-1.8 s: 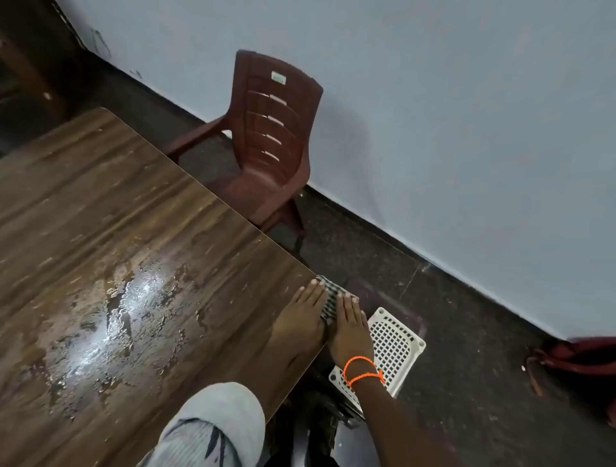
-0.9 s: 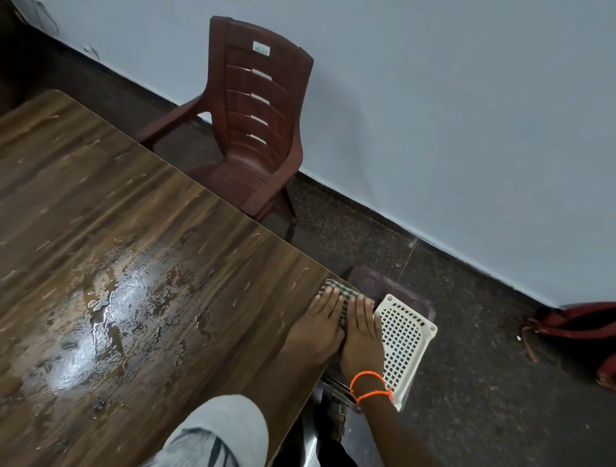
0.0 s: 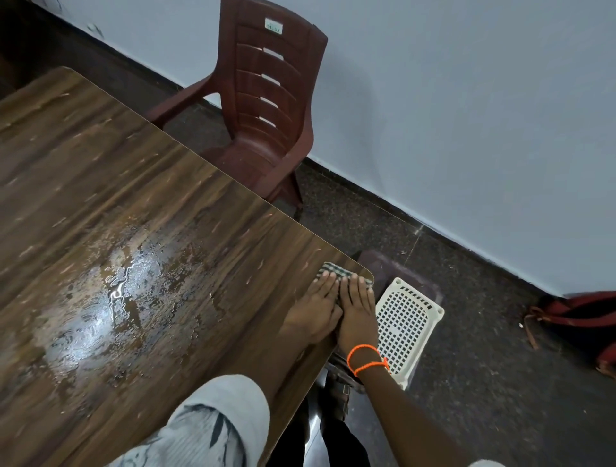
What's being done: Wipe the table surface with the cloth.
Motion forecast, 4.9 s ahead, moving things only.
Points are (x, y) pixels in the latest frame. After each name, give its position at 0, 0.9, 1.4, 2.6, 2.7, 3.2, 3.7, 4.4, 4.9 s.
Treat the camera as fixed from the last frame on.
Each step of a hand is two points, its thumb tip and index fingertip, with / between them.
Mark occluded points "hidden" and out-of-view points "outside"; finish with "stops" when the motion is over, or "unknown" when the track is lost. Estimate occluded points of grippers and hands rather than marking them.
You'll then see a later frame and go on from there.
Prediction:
green and white checkered cloth: (342, 276) (312, 308) (320, 300) (302, 354) (304, 346) (275, 381) (265, 373) (249, 374) (253, 414)
left hand: (338, 304)/(336, 277) (308, 343)/(306, 309) (314, 331)/(311, 303) (301, 406)/(296, 373) (301, 390)/(296, 349) (269, 435)/(269, 385) (252, 415)/(254, 375) (246, 414)/(241, 379) (263, 451)/(248, 415)
right hand: (343, 306)/(348, 281) (318, 340)/(317, 313) (324, 333)/(324, 306) (314, 389)/(309, 356) (314, 379)/(313, 346) (287, 423)/(278, 387) (267, 410)/(270, 377) (253, 407)/(251, 377) (270, 438)/(260, 410)

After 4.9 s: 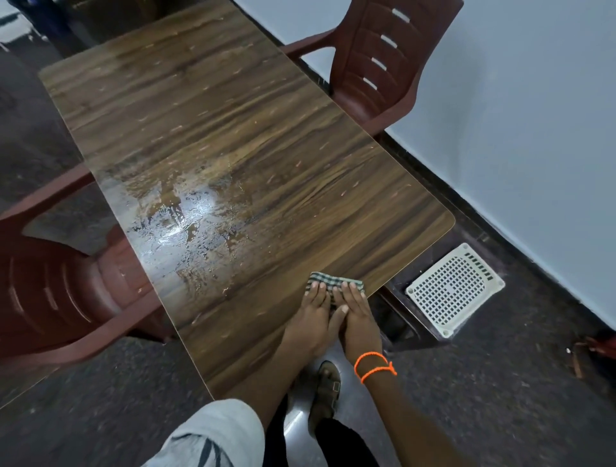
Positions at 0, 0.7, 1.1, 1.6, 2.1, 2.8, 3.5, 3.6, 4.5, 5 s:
green and white checkered cloth: (334, 285) (306, 311) (281, 298) (286, 322) (246, 348) (231, 360) (208, 359) (209, 371) (203, 346) (193, 307)
left hand: (344, 305)/(329, 285) (314, 346)/(302, 319) (284, 327)/(276, 302) (290, 359)/(279, 328) (245, 394)/(241, 353) (228, 404)/(222, 367) (208, 404)/(201, 373) (212, 419)/(201, 383) (211, 389)/(202, 360) (195, 338)/(188, 314)
right hand: (341, 309)/(337, 288) (315, 344)/(312, 316) (282, 325)/(285, 305) (292, 353)/(292, 327) (248, 382)/(249, 355) (238, 396)/(233, 367) (215, 393)/(210, 365) (220, 408)/(209, 379) (207, 380)/(209, 357) (203, 329)/(198, 311)

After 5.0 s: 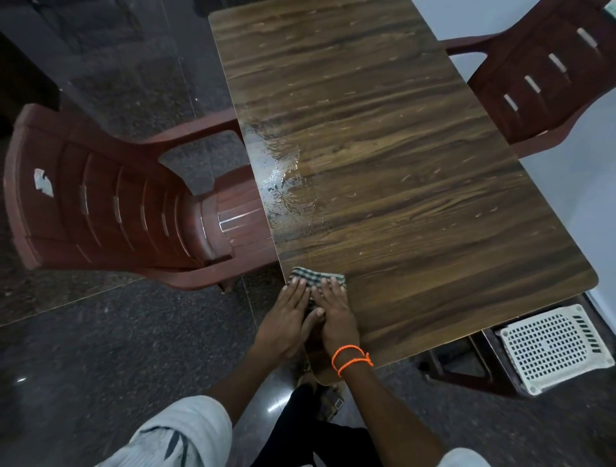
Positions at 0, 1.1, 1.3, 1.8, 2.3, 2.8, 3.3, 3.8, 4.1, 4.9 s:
green and white checkered cloth: (316, 280) (350, 286) (379, 272) (368, 273) (391, 246) (431, 262) (427, 253) (457, 230) (457, 250) (463, 242)
left hand: (320, 311)/(306, 285) (359, 316)/(347, 292) (388, 296)/(371, 274) (381, 303)/(363, 276) (399, 261)/(381, 247) (452, 284)/(420, 264) (453, 275)/(417, 258) (460, 251)/(452, 231) (452, 276)/(454, 247) (457, 264)/(461, 241)
right hand: (321, 304)/(316, 285) (358, 313)/(353, 295) (384, 298)/(380, 280) (372, 299)/(368, 281) (394, 262)/(393, 250) (437, 284)/(427, 271) (435, 277)/(423, 266) (458, 256)/(450, 243) (468, 277)/(453, 260) (471, 277)/(462, 253)

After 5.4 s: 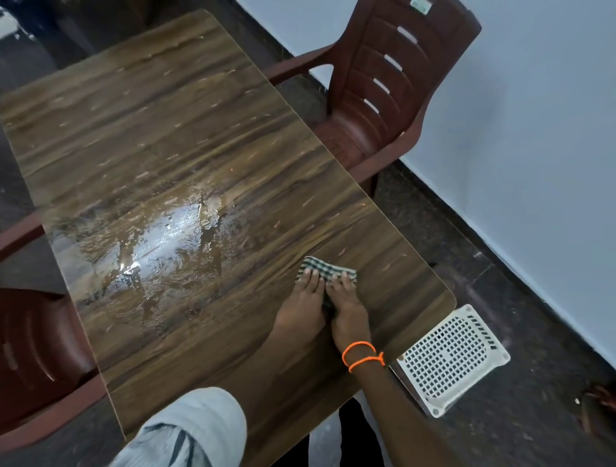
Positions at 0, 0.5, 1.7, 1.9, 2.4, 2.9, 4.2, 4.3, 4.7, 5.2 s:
green and white checkered cloth: (325, 272) (367, 270) (369, 265) (394, 255) (357, 231) (380, 208) (323, 241) (331, 242) (292, 238) (298, 248)
left hand: (320, 302)/(320, 272) (363, 297)/(361, 268) (362, 294)/(366, 265) (384, 281)/(387, 254) (348, 252)/(351, 232) (371, 221)/(373, 205) (319, 266)/(317, 244) (325, 265)/(324, 242) (285, 256)/(285, 236) (291, 273)/(287, 247)
right hand: (337, 307)/(328, 284) (379, 303)/(369, 279) (383, 302)/(371, 277) (408, 292)/(397, 263) (372, 265)/(358, 244) (389, 241)/(378, 216) (333, 272)/(325, 251) (347, 278)/(334, 251) (303, 267)/(294, 248) (314, 278)/(303, 255)

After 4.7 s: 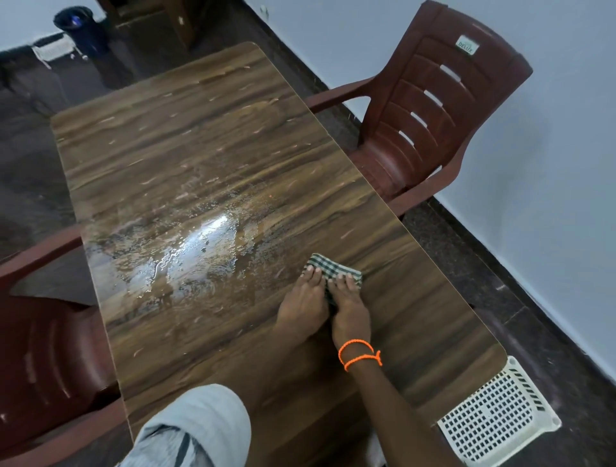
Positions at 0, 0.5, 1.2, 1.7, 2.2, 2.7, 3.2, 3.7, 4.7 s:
green and white checkered cloth: (331, 272) (337, 284) (316, 299) (272, 327) (248, 326) (242, 330) (212, 383) (160, 384) (138, 426)
left hand: (324, 292)/(324, 270) (329, 311)/(325, 282) (311, 331)/(306, 297) (278, 362)/(265, 326) (249, 370)/(238, 330) (222, 364)/(233, 330) (175, 435)/(201, 383) (118, 440)/(147, 386) outside/(121, 457)
right hand: (341, 304)/(332, 282) (352, 317)/(340, 291) (335, 332)/(321, 304) (291, 359)/(278, 336) (263, 354)/(251, 333) (246, 366)/(241, 339) (217, 426)/(215, 393) (163, 424)/(160, 396) outside/(135, 444)

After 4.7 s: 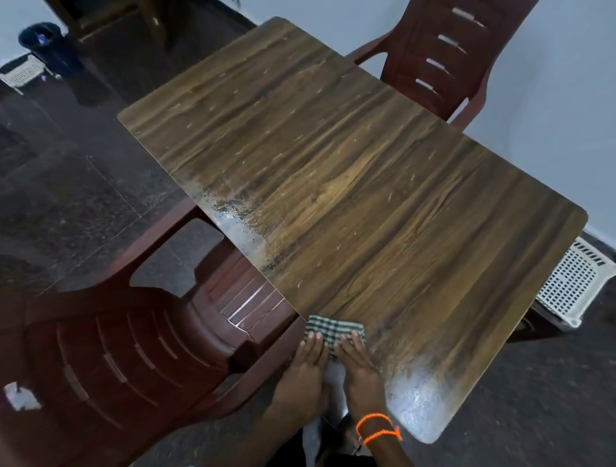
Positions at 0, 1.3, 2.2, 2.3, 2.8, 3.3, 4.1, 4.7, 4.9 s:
green and white checkered cloth: (332, 332) (295, 258) (310, 239) (310, 249) (349, 230) (343, 257) (356, 229) (376, 194) (363, 209)
left hand: (326, 396)/(322, 363) (287, 288)/(284, 260) (302, 271)/(300, 246) (300, 288)/(298, 271) (337, 255)/(340, 231) (335, 287)/(336, 257) (344, 262)/(343, 244) (361, 214)/(361, 203) (351, 238)/(352, 220)
right hand: (349, 365)/(337, 344) (306, 281)/(297, 268) (320, 266)/(311, 249) (321, 277)/(312, 261) (360, 257)/(351, 239) (355, 291)/(344, 268) (360, 260)/(353, 241) (387, 221)/(377, 204) (376, 240)/(364, 218)

